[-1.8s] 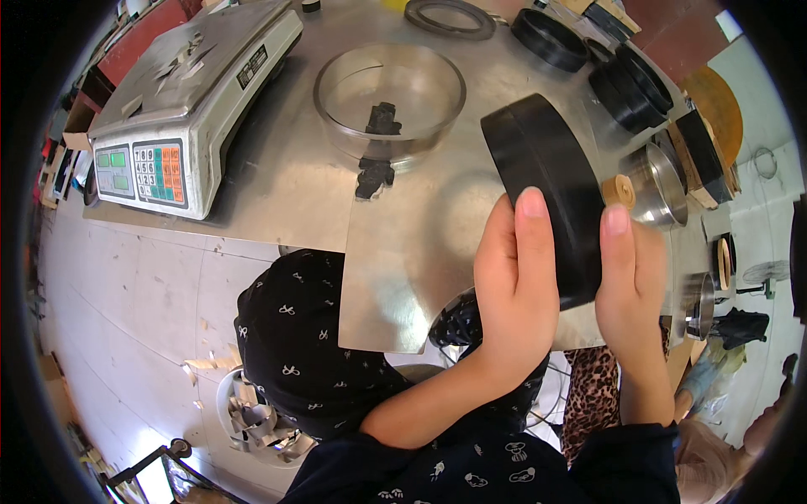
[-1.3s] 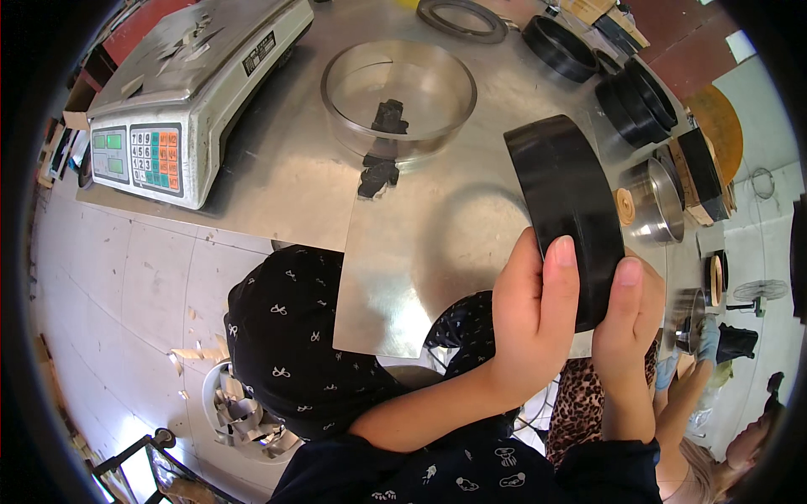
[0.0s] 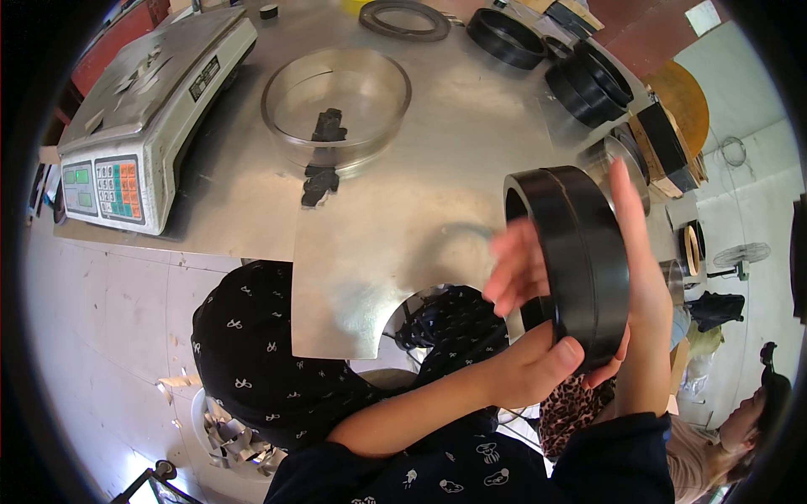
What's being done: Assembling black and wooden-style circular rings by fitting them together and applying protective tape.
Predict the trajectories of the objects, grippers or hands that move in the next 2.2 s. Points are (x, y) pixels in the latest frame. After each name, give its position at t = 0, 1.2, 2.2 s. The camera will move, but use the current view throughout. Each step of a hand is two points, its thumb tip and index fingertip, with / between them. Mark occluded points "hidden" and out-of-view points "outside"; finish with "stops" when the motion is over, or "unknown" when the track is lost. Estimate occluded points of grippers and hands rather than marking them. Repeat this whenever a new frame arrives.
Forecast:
wide black ring: (570, 262) (482, 274) (534, 260)
left hand: (564, 343)/(620, 353) (390, 199)/(495, 196) (569, 352)/(562, 347)
right hand: (599, 166)/(510, 234) (517, 412)/(509, 380) (550, 151)/(510, 188)

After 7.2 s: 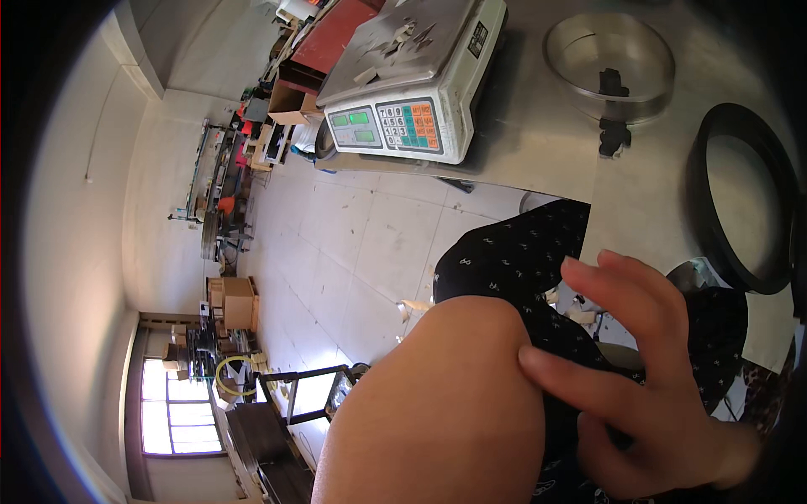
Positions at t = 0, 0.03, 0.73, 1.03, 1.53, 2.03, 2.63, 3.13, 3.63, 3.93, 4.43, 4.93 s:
wide black ring: (746, 198) (746, 198) (746, 198) (746, 198) (785, 226) hidden hidden hidden hidden hidden hidden hidden
left hand: (462, 327)/(455, 274) (457, 327)/(451, 274) (683, 280)/(685, 219) (748, 280)/(752, 226) (757, 297)/(757, 269) (768, 369)/(773, 331) unknown
right hand: (579, 354)/(549, 330) (577, 352)/(551, 331) (568, 362)/(548, 313) (684, 422)/(687, 395) (737, 376)/(724, 367) unknown

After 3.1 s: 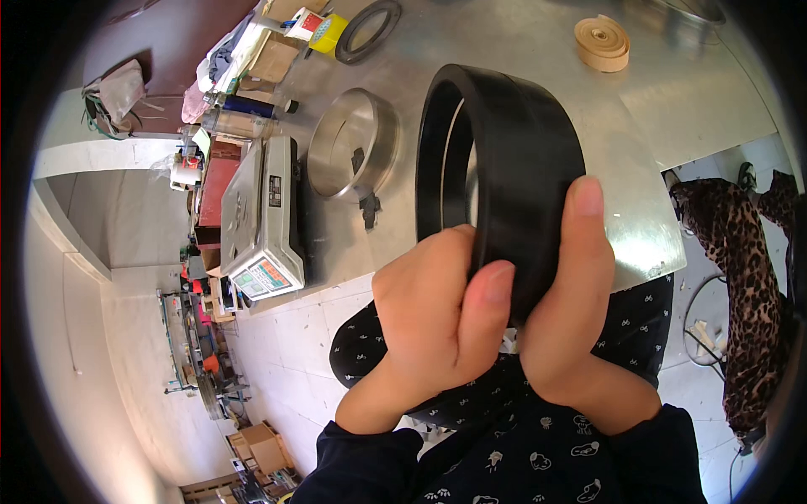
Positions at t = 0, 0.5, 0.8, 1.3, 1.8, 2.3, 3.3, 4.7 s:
wide black ring: (502, 186) (497, 181) (504, 212) (481, 241) (494, 261) (483, 262) (407, 353) (485, 362)
left hand: (509, 264)/(478, 249) (506, 291)/(477, 245) (406, 67)/(572, 167) (449, 122)/(543, 275) (482, 438)/(502, 395) (522, 388)/(498, 362) (253, 337)/(362, 229) (450, 450)/(332, 308)
right hand: (593, 204)/(531, 225) (592, 198)/(521, 247) (533, 299)/(482, 231) (492, 356)/(489, 305) (571, 121)/(525, 186) (562, 156)/(513, 228) (483, 501)/(477, 471) (717, 333)/(653, 175)

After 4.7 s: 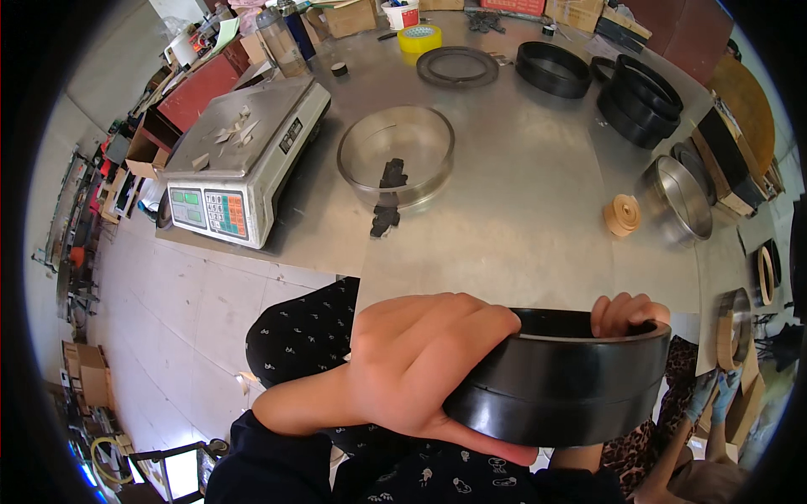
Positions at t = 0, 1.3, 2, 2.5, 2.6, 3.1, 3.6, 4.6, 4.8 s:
wide black ring: (561, 378) (560, 242) (517, 230) (500, 263) (518, 259) (523, 262) (533, 259) (506, 240) (544, 232)
left hand: (529, 441)/(511, 318) (555, 281)/(520, 232) (480, 246)/(526, 246) (449, 230)/(500, 252) (464, 238)/(511, 265) (480, 247)/(514, 290) (482, 260)/(539, 283) (432, 198)/(477, 191) (467, 184)/(521, 182)
right hand: (649, 387)/(635, 310) (565, 193)/(557, 195) (533, 219)/(555, 256) (525, 285)/(545, 308) (549, 288)/(557, 305) (541, 309)/(566, 326) (554, 316)/(575, 324) (534, 280)/(544, 249) (552, 309)/(578, 225)

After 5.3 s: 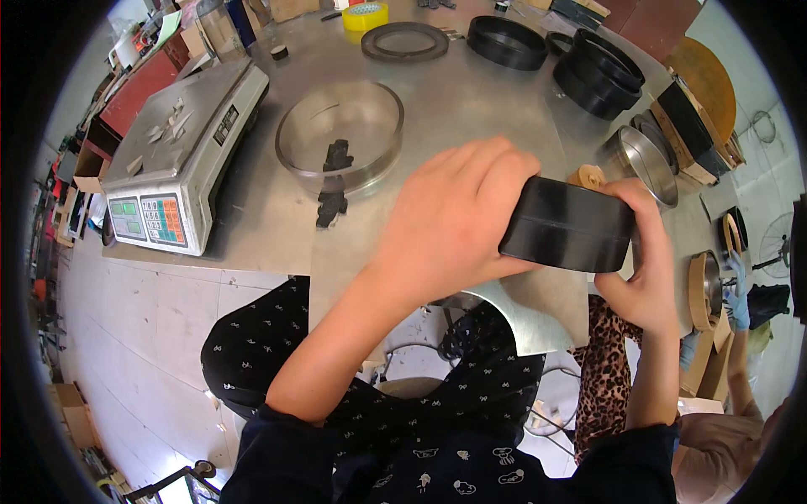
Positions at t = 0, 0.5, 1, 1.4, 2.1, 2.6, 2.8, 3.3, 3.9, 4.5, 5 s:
wide black ring: (567, 224) (582, 196) (574, 181) (526, 219) (470, 84) stops
shiny steel ring: (340, 135) (340, 135) (340, 135) (340, 135) (340, 135) (347, 133) (339, 136) (438, 195) (474, 247) (473, 253) (470, 254)
left hand: (528, 242)/(538, 163) (550, 218)/(556, 167) (554, 210)/(554, 147) (490, 303)/(515, 221) (278, 138)/(259, 128) (299, 128)/(287, 133) (284, 132)/(281, 138) (356, 176)/(345, 173) (416, 248)/(392, 233) (441, 343)/(481, 304) (441, 349)/(449, 327)
right hand: (602, 263)/(604, 190) (619, 164)/(596, 152) (600, 156)/(592, 139) (552, 302)/(558, 255) (480, 125)/(483, 101) (398, 122)/(415, 134) (403, 120)/(409, 133) (521, 190)/(523, 187) (547, 238)/(548, 235) (531, 325)/(518, 308) (544, 316)/(535, 299)

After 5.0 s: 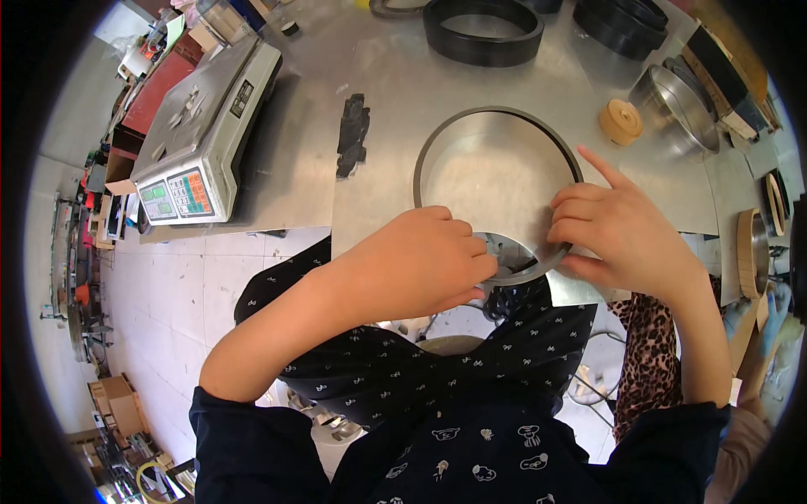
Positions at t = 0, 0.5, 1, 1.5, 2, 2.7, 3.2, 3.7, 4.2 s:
tan paper tape roll: (620, 121) (620, 121) (628, 112) (570, 220) (602, 178) (552, 239) (492, 391) (504, 299) (493, 262)
left hand: (469, 298)/(477, 274) (477, 304)/(483, 275) (447, 227)/(457, 197) (561, 254)/(539, 193) (558, 192)/(546, 135) (499, 256)/(484, 249) (471, 417)/(451, 408) (486, 288)/(509, 245) (477, 298)/(494, 279)
right hand: (581, 263)/(570, 243) (601, 218)/(581, 181) (620, 119)/(645, 108) (588, 256)/(573, 200) (609, 220)/(615, 156) (573, 265)/(567, 216) (486, 434)/(506, 384) (503, 318)/(522, 282) (483, 287)/(513, 244)

